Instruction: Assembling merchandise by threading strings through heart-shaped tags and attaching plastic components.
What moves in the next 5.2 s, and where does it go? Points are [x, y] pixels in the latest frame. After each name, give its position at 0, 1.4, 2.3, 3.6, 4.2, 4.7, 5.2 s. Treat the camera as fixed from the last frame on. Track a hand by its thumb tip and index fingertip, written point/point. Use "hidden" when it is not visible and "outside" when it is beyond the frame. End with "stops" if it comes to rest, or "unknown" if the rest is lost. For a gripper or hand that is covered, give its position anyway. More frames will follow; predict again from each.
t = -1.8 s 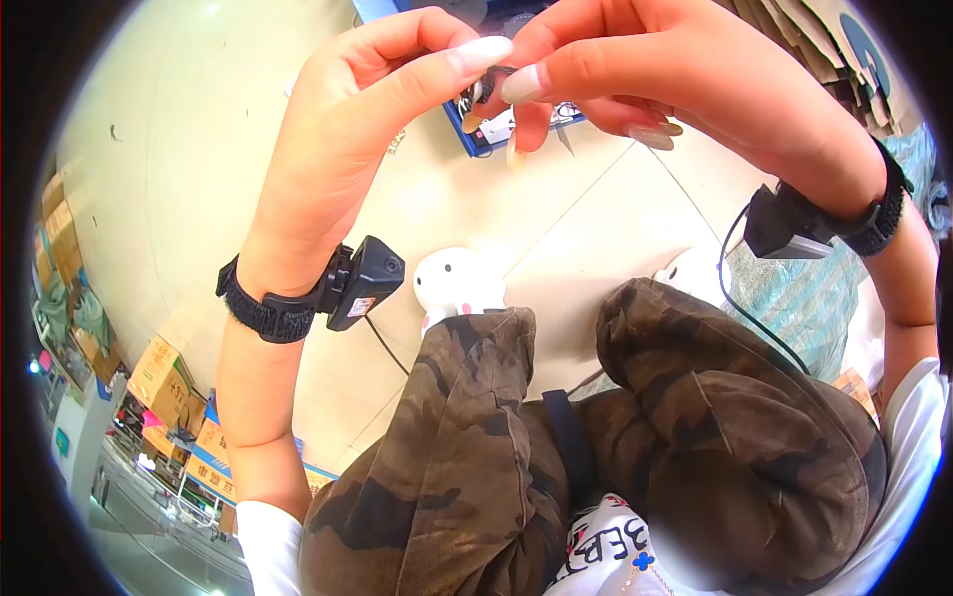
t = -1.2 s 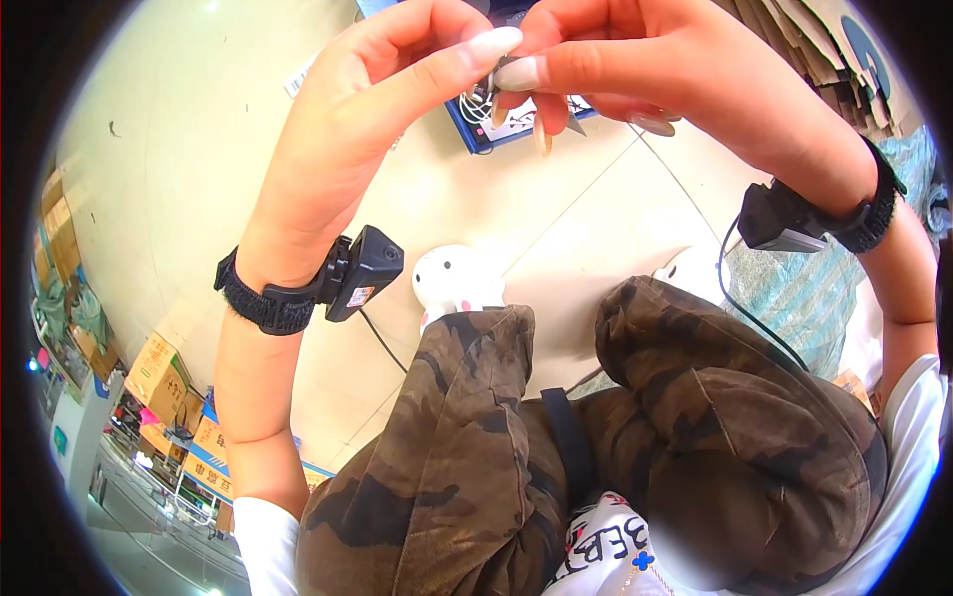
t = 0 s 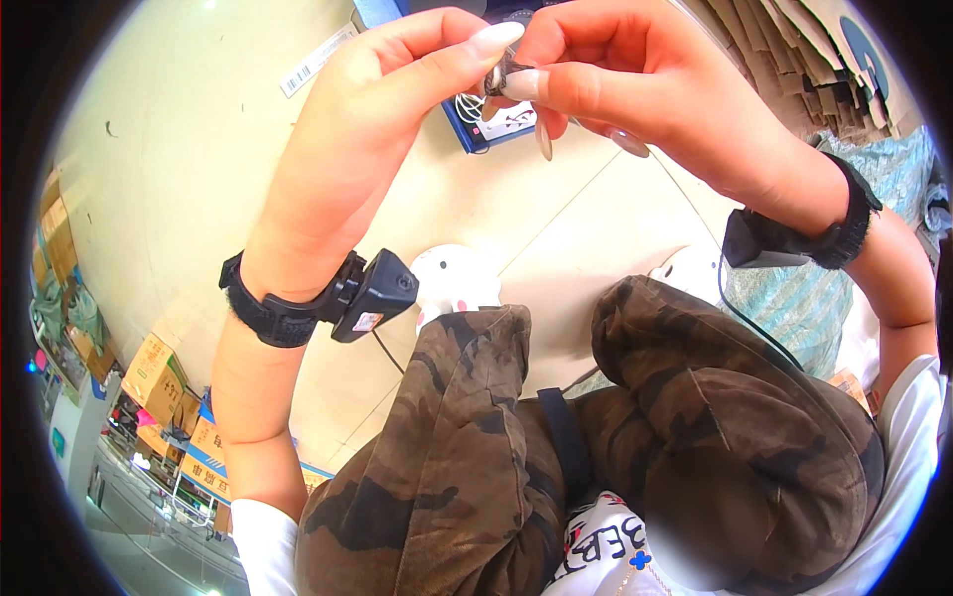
black BLACKPINK hang tag set: hidden hidden hidden hidden [476, 20] [504, 42] [519, 42]
black string: [499, 74] [490, 79] [484, 104] [484, 81] [557, 230] [617, 283] [606, 251]
left hand: [485, 40]/[513, 52] [407, 31]/[439, 39] [463, 64]/[472, 94] [393, 4]/[430, 42] [417, 33]/[439, 230] [540, 114]/[518, 290] [549, 169]/[506, 237]
right hand: [539, 75]/[531, 102] [509, 70]/[509, 116] [520, 77]/[494, 117] [537, 110]/[507, 108] [601, 152]/[581, 128] [645, 176]/[677, 165] [645, 170]/[639, 137]

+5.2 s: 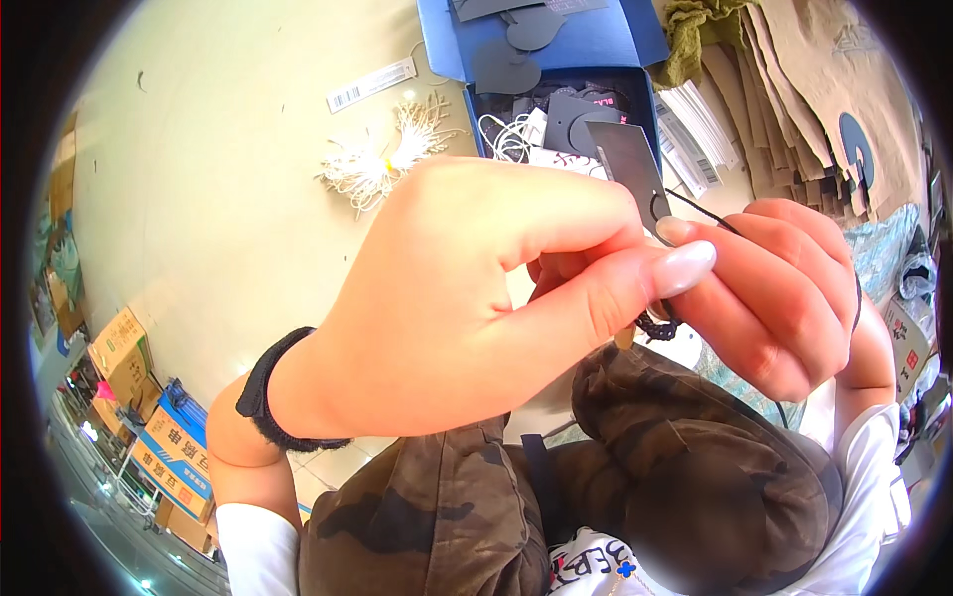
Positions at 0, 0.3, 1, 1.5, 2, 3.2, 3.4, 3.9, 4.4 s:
black BLACKPINK hang tag set: [628, 167] [633, 167] [629, 166] [630, 177] hidden hidden hidden [655, 181] [651, 261]
black string: [657, 319] [653, 303] [637, 300] [638, 285] [607, 245] [562, 174] [545, 192] [611, 331] [598, 376]
left hand: [635, 262]/[591, 300] [605, 241]/[578, 261] [615, 248]/[568, 271] [605, 244]/[585, 263] [544, 188]/[532, 215] [506, 90]/[524, 127] [510, 92]/[521, 140] [552, 381]/[520, 367] [491, 422]/[471, 420]
right hand: [677, 266]/[696, 257] [666, 262]/[695, 250] [641, 270]/[674, 234] [647, 255]/[680, 234] [662, 243]/[648, 220] [611, 198]/[617, 194] [617, 208]/[608, 196] [679, 333]/[700, 314] [675, 384]/[691, 358]

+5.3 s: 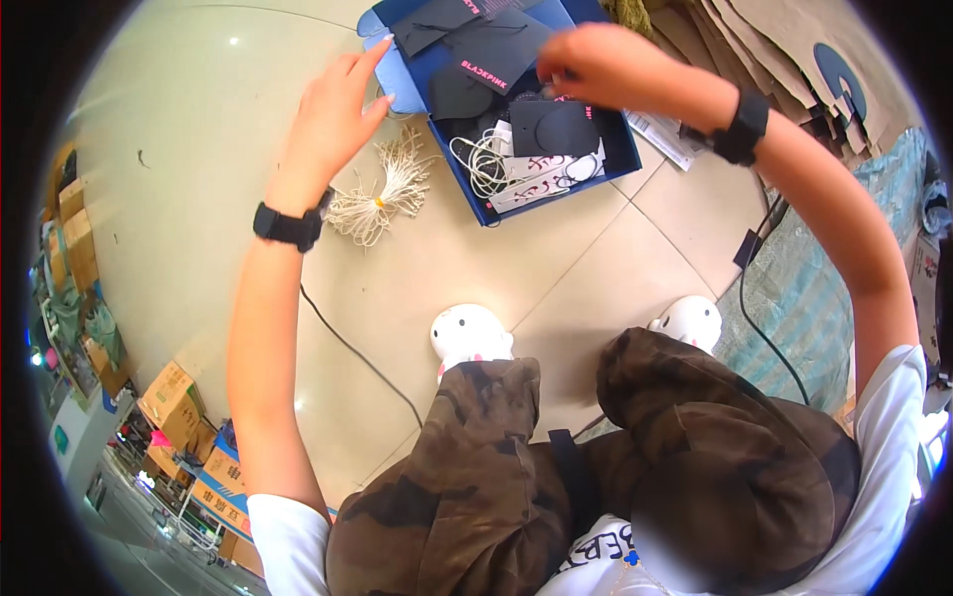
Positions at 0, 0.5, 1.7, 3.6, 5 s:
black heart tag and BLACKPINK card set: [554, 128] [556, 121] [467, 148] [177, 103] [494, 216]
left hand: [379, 94]/[391, 46] [410, 118]/[429, 69] [373, 131]/[457, 98] [133, 126]/[148, 99] [464, 175]/[512, 180]
right hand: [564, 90]/[548, 65] [573, 117]/[564, 93] [552, 166]/[490, 106] [586, 127]/[575, 110] [494, 105]/[509, 89]

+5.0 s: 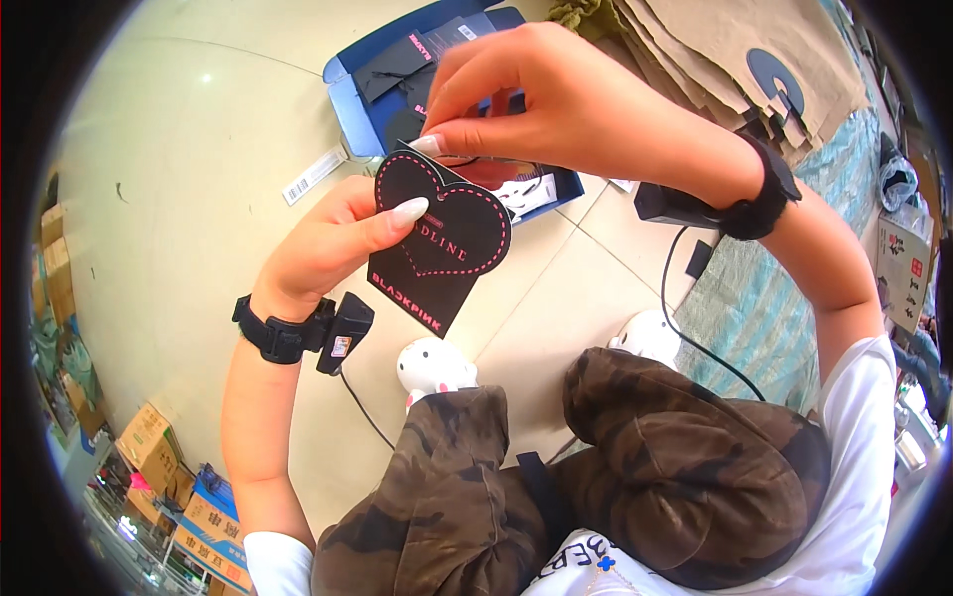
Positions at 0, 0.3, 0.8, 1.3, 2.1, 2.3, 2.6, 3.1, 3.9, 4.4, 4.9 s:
black heart tag and BLACKPINK card set: [438, 238] [437, 257] [427, 218] [479, 275] [539, 317] [528, 320] [495, 272] [463, 272] [452, 262] [490, 235] [461, 259]
black string: [484, 159] [404, 88] [437, 102] [413, 125] [537, 257] [542, 250] [483, 225] [474, 199] [472, 188] [479, 185] [486, 183]
left hand: [412, 206]/[456, 210] [419, 230]/[449, 240] [412, 190]/[438, 209] [476, 262]/[511, 251] [491, 308]/[527, 266] [480, 310]/[510, 265] [467, 283]/[481, 239] [443, 273]/[465, 192] [438, 283]/[450, 229] [458, 262]/[461, 226] [447, 257]/[454, 192]
right hand: [433, 145]/[448, 131] [437, 69]/[460, 126] [457, 63]/[479, 97] outside/[449, 76] [438, 81]/[442, 43] [460, 224]/[436, 212] [472, 222]/[490, 220] [481, 183]/[524, 172] [475, 176]/[509, 176] [473, 205]/[522, 211] [465, 174]/[499, 175]

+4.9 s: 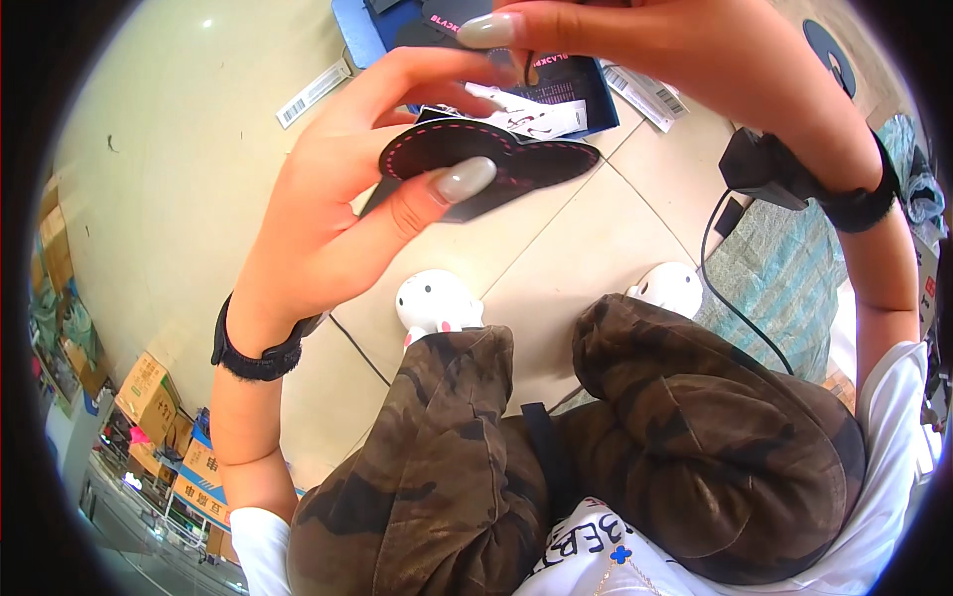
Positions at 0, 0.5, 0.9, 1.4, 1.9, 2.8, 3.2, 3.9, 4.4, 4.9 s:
black heart tag and BLACKPINK card set: [484, 167] [478, 134] [456, 127] [454, 127] [472, 135] [494, 129] [495, 130] [498, 128] [494, 128] [461, 104]
black string: [529, 67] [515, 48] [502, 31] [485, 10] [485, 20] [495, 17] [505, 47] [504, 48] [555, 19] [499, 81]
left hand: [467, 161]/[479, 84] [448, 131]/[485, 106] [424, 108]/[460, 93] [421, 85]/[465, 102] [424, 83]/[476, 81] [449, 70]/[479, 66] [464, 71]/[500, 73] [455, 60]/[492, 64] [458, 73]/[487, 68] [379, 94]/[459, 92]
right hand: [503, 47]/[544, 64] [484, 64]/[516, 49] [532, 54]/[540, 52] outside [509, 4]/outside [511, 27]/[541, 7] [508, 32]/[540, 12] [512, 51]/[540, 33] [533, 62]/[561, 32] [545, 109]/[530, 65]

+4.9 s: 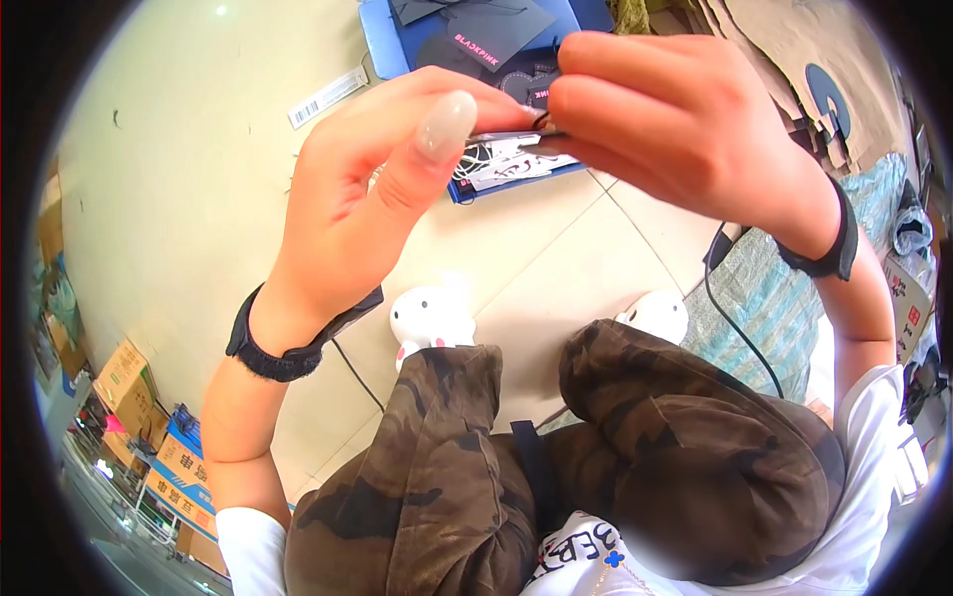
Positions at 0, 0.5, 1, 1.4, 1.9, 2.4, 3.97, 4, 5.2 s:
black heart tag and BLACKPINK card set: [509, 137] [483, 153] [418, 161] [471, 167] [449, 86] [508, 57] [377, 29] [378, 29] [484, 171]
black string: [542, 119] hidden hidden hidden hidden [345, 18] [423, 5] [424, 6] [526, 106]
left hand: [460, 122]/[502, 124] [503, 159]/[507, 131] [436, 141]/[428, 139] [421, 112]/[421, 126] [396, 103]/[392, 103] [262, 1]/[282, 2] [203, 60]/[218, 54] [202, 60]/[217, 54] [487, 122]/[489, 134]
right hand: [576, 148]/[574, 110] [566, 162]/[562, 129] [494, 173]/[530, 157] [493, 162]/[518, 150] [518, 148]/[520, 142] [548, 83]/[567, 94] [635, 24]/[603, 22] [632, 26]/[607, 24] [575, 113]/[555, 89]

